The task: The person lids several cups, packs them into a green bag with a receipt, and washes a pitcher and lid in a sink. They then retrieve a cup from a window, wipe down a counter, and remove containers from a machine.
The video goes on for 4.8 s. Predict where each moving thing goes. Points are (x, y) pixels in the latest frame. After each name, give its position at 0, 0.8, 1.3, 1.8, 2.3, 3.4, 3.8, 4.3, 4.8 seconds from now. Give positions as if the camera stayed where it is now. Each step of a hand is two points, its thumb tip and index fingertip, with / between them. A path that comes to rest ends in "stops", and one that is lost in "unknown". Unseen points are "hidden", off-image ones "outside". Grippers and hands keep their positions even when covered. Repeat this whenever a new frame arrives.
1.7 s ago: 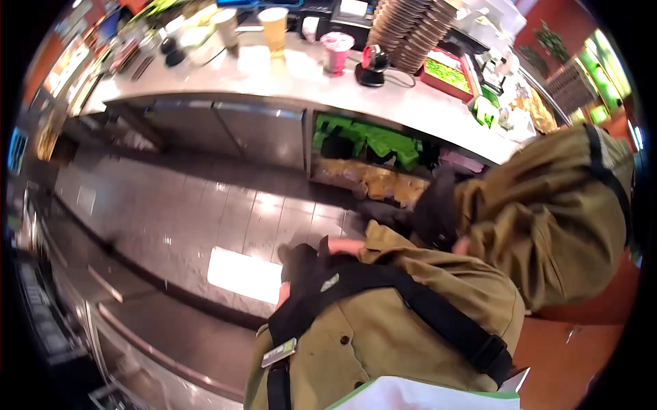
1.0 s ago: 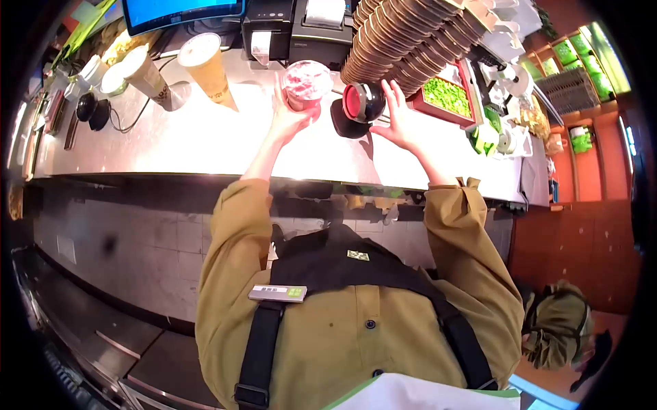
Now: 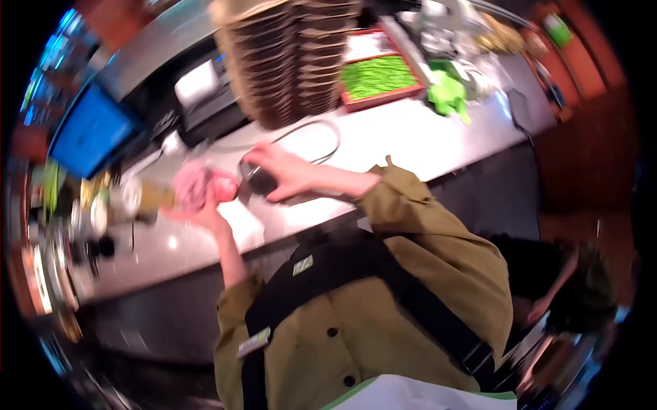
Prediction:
clear cup of pink drink: (203, 186) (357, 131) (371, 128) (379, 128) stops
round white paper sheet: hidden (432, 43) (439, 123) (380, 118) (378, 122) (380, 128) stops
left hand: (209, 183)/(162, 204) (374, 142)/(329, 126) (399, 136)/(342, 130) (365, 140)/(365, 141) stops
right hand: (272, 197)/(248, 159) (441, 44)/(444, 45) (459, 120)/(452, 116) (383, 99)/(387, 98) outside (396, 124)/(361, 112) (396, 128)/(361, 119) (393, 138)/(359, 126) (399, 126)/(366, 100)

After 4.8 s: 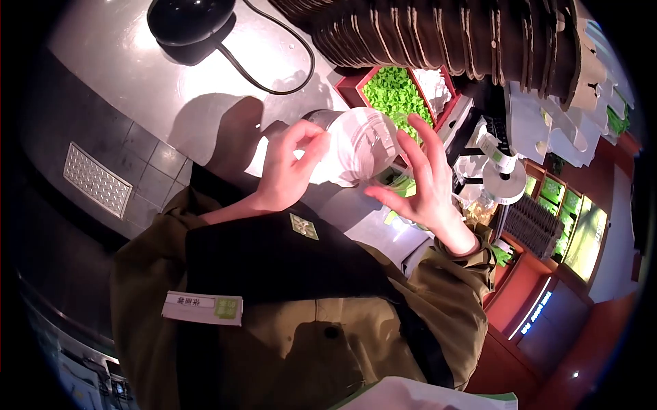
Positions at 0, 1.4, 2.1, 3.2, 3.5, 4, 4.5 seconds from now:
clear cup of pink drink: (351, 146) (351, 146) (351, 146) (351, 146) (338, 138) (350, 144) hidden
round white paper sheet: (349, 150) (383, 161) (415, 171) (342, 144) (345, 142) (369, 153) hidden
clear plastic lid: (368, 143) (426, 202) (446, 198) (355, 140) (355, 139) (369, 149) hidden
left hand: (325, 140)/(324, 142) (382, 202)/(407, 143) (402, 120)/(400, 70) (326, 129)/(329, 126) (342, 115)/(353, 94) (367, 187)/(367, 109) (395, 175)/(413, 159)
right hand: (374, 190)/(402, 131) (416, 220)/(459, 196) (427, 227)/(482, 191) (341, 179)/(373, 121) (343, 178)/(374, 118) (502, 187)/(549, 166) (538, 51)/(541, 47)

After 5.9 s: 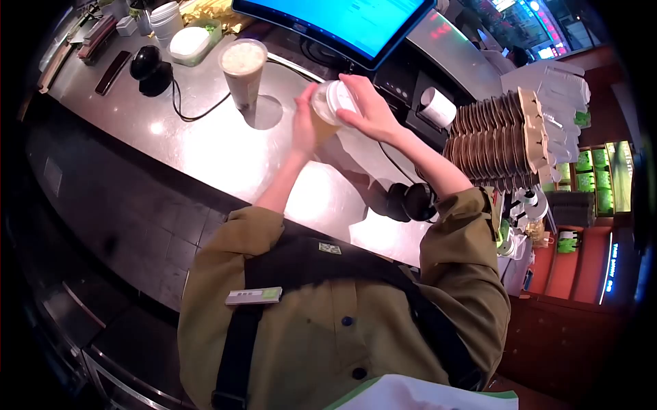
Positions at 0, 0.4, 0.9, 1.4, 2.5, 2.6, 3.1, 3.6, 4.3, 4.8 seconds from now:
tall cup of yellow drink: (324, 118) (335, 122) (315, 130) (339, 136) (351, 138) (350, 137) (365, 142) (360, 134) stops
white sip lid: (342, 102) (331, 100) (330, 100) (357, 121) (376, 127) (375, 127) (375, 125) (382, 124) stops
small green lid stopper: hidden hidden hidden hidden hidden hidden (379, 133) (386, 137) (394, 142) (394, 142)
left hand: (295, 96)/(315, 84) (311, 87)/(329, 89) (326, 120)/(313, 96) (359, 139)/(340, 104) (366, 148)/(370, 124) (374, 155)/(363, 115) (380, 150)/(358, 104) (387, 144)/(362, 104) (252, 150)/(241, 143) (302, 131)/(286, 120)
right hand: (339, 114)/(344, 77) (326, 122)/(325, 75) (322, 122)/(324, 80) (509, 210)/(513, 207) (527, 212)/(528, 204) (485, 191)/(482, 180) (385, 138)/(387, 133) (456, 173)/(462, 161) (483, 210)/(484, 208) (502, 207)/(500, 207)

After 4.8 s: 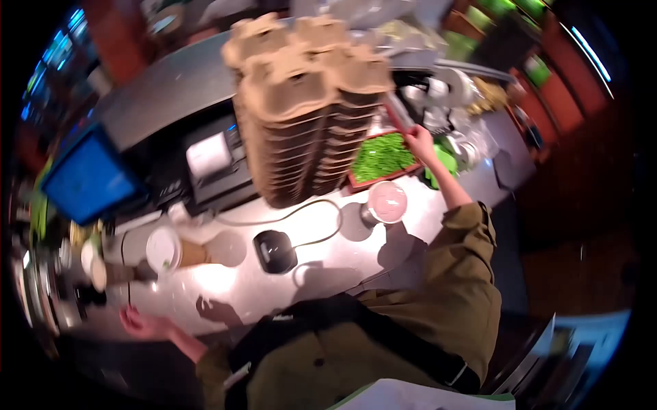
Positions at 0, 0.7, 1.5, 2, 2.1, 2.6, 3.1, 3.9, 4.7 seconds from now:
tall cup of brown milk tea: (111, 273) (111, 273) (111, 273) (108, 278) (108, 276) (117, 272) (115, 276) (217, 286) (220, 277)
white sip lid: hidden hidden (65, 237) (92, 278) (92, 280) (95, 278) (102, 275) (203, 288) (201, 283)
left hand: (127, 311)/(121, 310) (136, 339)/(129, 340) (87, 297)/(89, 288) (82, 288)/(88, 263) (82, 287)/(88, 263) (91, 274)/(96, 261) (117, 277)/(93, 280) (228, 295)/(179, 290) (224, 299)/(185, 274)
right hand: (407, 134)/(407, 135) (346, 48)/(339, 45) (126, 296)/(97, 235) (99, 288)/(84, 265) (101, 290)/(83, 270) (102, 287)/(87, 268) (225, 191)/(238, 163) (376, 155)/(377, 150) (221, 288)/(207, 286)

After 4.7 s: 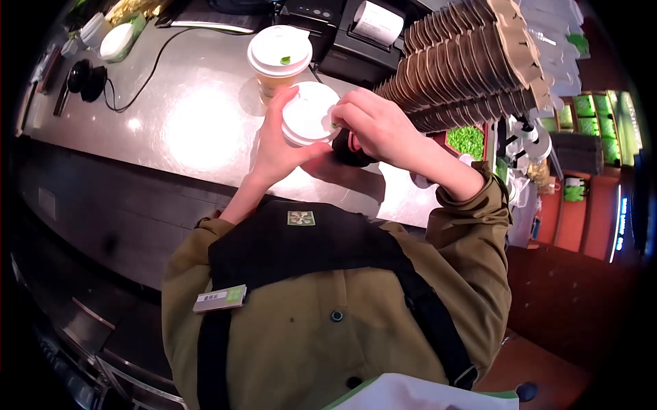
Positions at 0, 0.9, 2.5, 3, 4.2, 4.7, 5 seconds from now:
black round barcode scanner: (352, 150) (360, 136) hidden (278, 140) (353, 136) stops
tall cup of yellow drink: (277, 72) (277, 72) (277, 72) (276, 73) outside outside outside
white sip lid: (279, 50) (279, 50) (279, 50) (281, 52) outside outside hidden
tall cup of brown milk tea: (308, 125) (257, 129) hidden hidden outside stops
white sip lid: (310, 113) (255, 128) hidden hidden hidden hidden hidden
small green lid stopper: (334, 124) (283, 120) hidden hidden hidden hidden hidden
left hand: (326, 148)/(293, 90) (284, 154)/(234, 123) unknown
right hand: (350, 132)/(342, 118) (363, 160)/(375, 108) unknown

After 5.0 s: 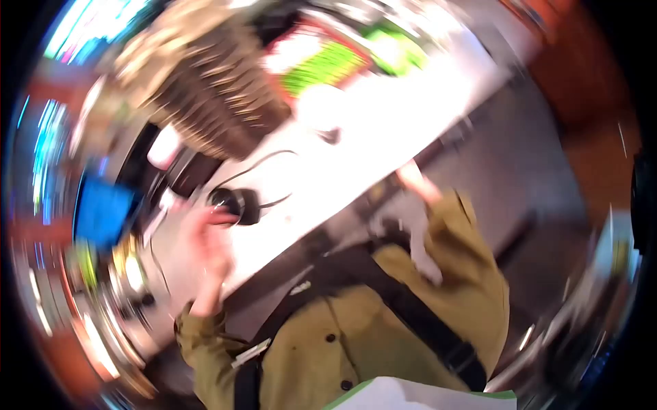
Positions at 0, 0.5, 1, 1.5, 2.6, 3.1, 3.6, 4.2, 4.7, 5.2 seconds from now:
clear cup of pink drink: (322, 113) (322, 113) (322, 113) (322, 113) (322, 113) (322, 113) (322, 113) (334, 109) (355, 88) outside
clear plastic lid: (320, 106) (320, 106) (320, 106) (320, 106) (320, 106) (320, 106) (320, 106) (329, 99) (366, 72) hidden
green bag with black handles: hidden (366, 211) (381, 285) (364, 361) hidden (377, 355) (353, 375) (273, 233) (241, 158) (308, 61)
left hand: (227, 222)/(215, 207) (384, 218)/(366, 202) (370, 302)/(342, 304) (353, 373)/(339, 366) (396, 370)/(385, 370) (359, 371)/(351, 363) (308, 395)/(289, 381) (208, 279)/(189, 241) (190, 195)/(188, 150) (261, 65)/(264, 37)
right hand: (394, 178)/(397, 173) (390, 216)/(387, 212) (320, 220)/(323, 238) (355, 365)/(349, 369) (377, 361)/(373, 361) (391, 354)/(387, 358) (328, 139)/(315, 127) (327, 97)/(324, 106) (374, 46)/(357, 60) unknown

